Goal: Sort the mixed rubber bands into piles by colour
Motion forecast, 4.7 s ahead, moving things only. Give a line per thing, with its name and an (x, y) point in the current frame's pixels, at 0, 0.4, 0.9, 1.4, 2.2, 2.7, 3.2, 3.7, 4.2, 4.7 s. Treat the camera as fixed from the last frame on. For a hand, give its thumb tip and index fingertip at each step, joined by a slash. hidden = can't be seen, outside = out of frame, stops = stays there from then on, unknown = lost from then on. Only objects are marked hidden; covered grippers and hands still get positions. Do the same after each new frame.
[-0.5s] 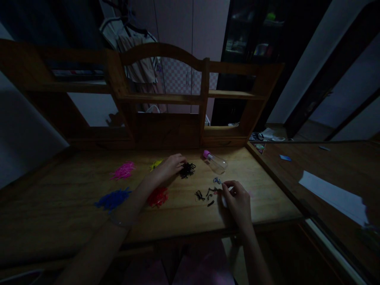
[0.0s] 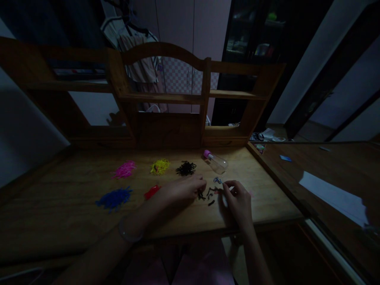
small bunch of black rubber bands: (201, 195) (201, 195) (201, 191) (202, 195) (192, 168) hidden hidden hidden hidden hidden
small bunch of black rubber bands: (211, 195) (211, 195) (211, 195) (211, 195) (211, 195) (211, 199) (212, 195) (213, 201) stops
left hand: (196, 192)/(202, 194) (195, 193)/(199, 193) (198, 189)/(200, 189) (198, 193)/(201, 193) (188, 176)/(189, 175) (215, 200)/(219, 193) (211, 192)/(210, 194) (209, 202)/(211, 202) (210, 200)/(211, 201) (212, 206)/(217, 207)

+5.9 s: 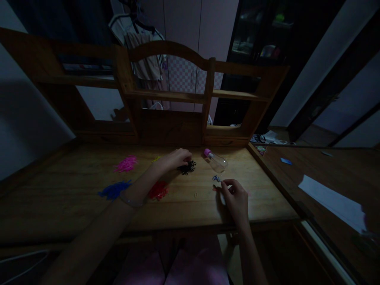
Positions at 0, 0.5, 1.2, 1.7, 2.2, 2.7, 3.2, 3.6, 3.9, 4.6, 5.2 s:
tangle of dark rubber bands: (217, 179) (217, 179) (217, 179) (217, 179) (217, 179) (219, 187) (218, 187) (216, 186) (216, 186) (213, 179) (179, 191)
left hand: (188, 163)/(190, 163) (195, 204)/(202, 207) (189, 203)/(196, 195) (188, 202)/(194, 193) (189, 202)/(195, 193) (189, 203)/(195, 194) (190, 202)/(195, 194) (190, 203)/(196, 194) (191, 203)/(196, 194) (186, 200)/(190, 191) (171, 189)/(185, 182)
right hand: (224, 183)/(223, 185) (224, 183)/(222, 184) (223, 183)/(224, 184) (224, 182)/(225, 183) (218, 181)/(217, 179) (222, 184)/(223, 187) (219, 187)/(220, 188) (218, 187)/(214, 186) (218, 185)/(216, 187) (213, 179)/(212, 180) (177, 191)/(174, 191)

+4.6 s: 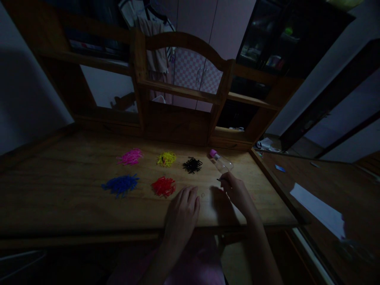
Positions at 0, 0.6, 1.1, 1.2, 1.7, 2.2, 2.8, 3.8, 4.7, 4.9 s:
tangle of dark rubber bands: (220, 180) (188, 190) (189, 194) (190, 195) (190, 202) (194, 202) (190, 160) hidden hidden hidden
blue rubber band: (221, 179) (221, 179) (221, 179) (221, 179) (221, 179) (221, 179) (221, 179) hidden (193, 213) (191, 231)
left hand: (196, 199)/(200, 191) (183, 188)/(196, 181) unknown
right hand: (223, 180)/(221, 181) (191, 190)/(187, 190) (197, 198)/(185, 193) (199, 198)/(187, 191) (199, 195)/(193, 195) (232, 189)/(230, 190) (237, 193)/(234, 193) unknown

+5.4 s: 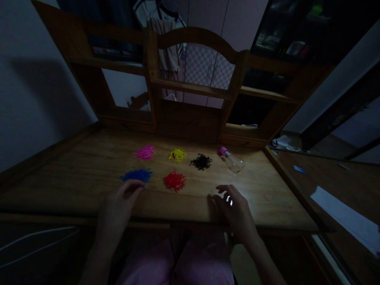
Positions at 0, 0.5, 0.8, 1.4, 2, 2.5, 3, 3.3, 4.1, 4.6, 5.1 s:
black rubber band: (173, 156) (173, 156) (172, 153) (172, 152) (166, 160) (169, 163) (192, 169) stops
right hand: (218, 197)/(216, 192) (215, 192)/(212, 192) (215, 193)/(214, 194) (216, 194)/(213, 195) (216, 193)/(214, 195) (216, 193)/(214, 195) (216, 194)/(214, 195) (216, 194)/(214, 196) (216, 194)/(214, 195) (216, 192)/(215, 192) (239, 193)/(239, 190)

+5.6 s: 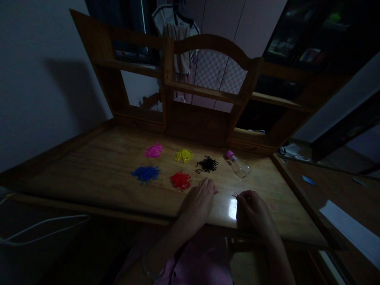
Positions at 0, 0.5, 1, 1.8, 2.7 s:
red rubber band: (236, 195) (233, 190) (212, 202) (171, 193) hidden
yellow rubber band: (216, 192) (180, 154) hidden hidden hidden
left hand: (212, 189)/(215, 191) (183, 155)/(182, 154) (213, 203)/(213, 204) (169, 179)/(172, 179) (178, 193)/(183, 193)
right hand: (240, 195)/(241, 197) (237, 192)/(237, 192) (217, 206)/(216, 202) (196, 170)/(190, 167) (210, 169)/(206, 165)

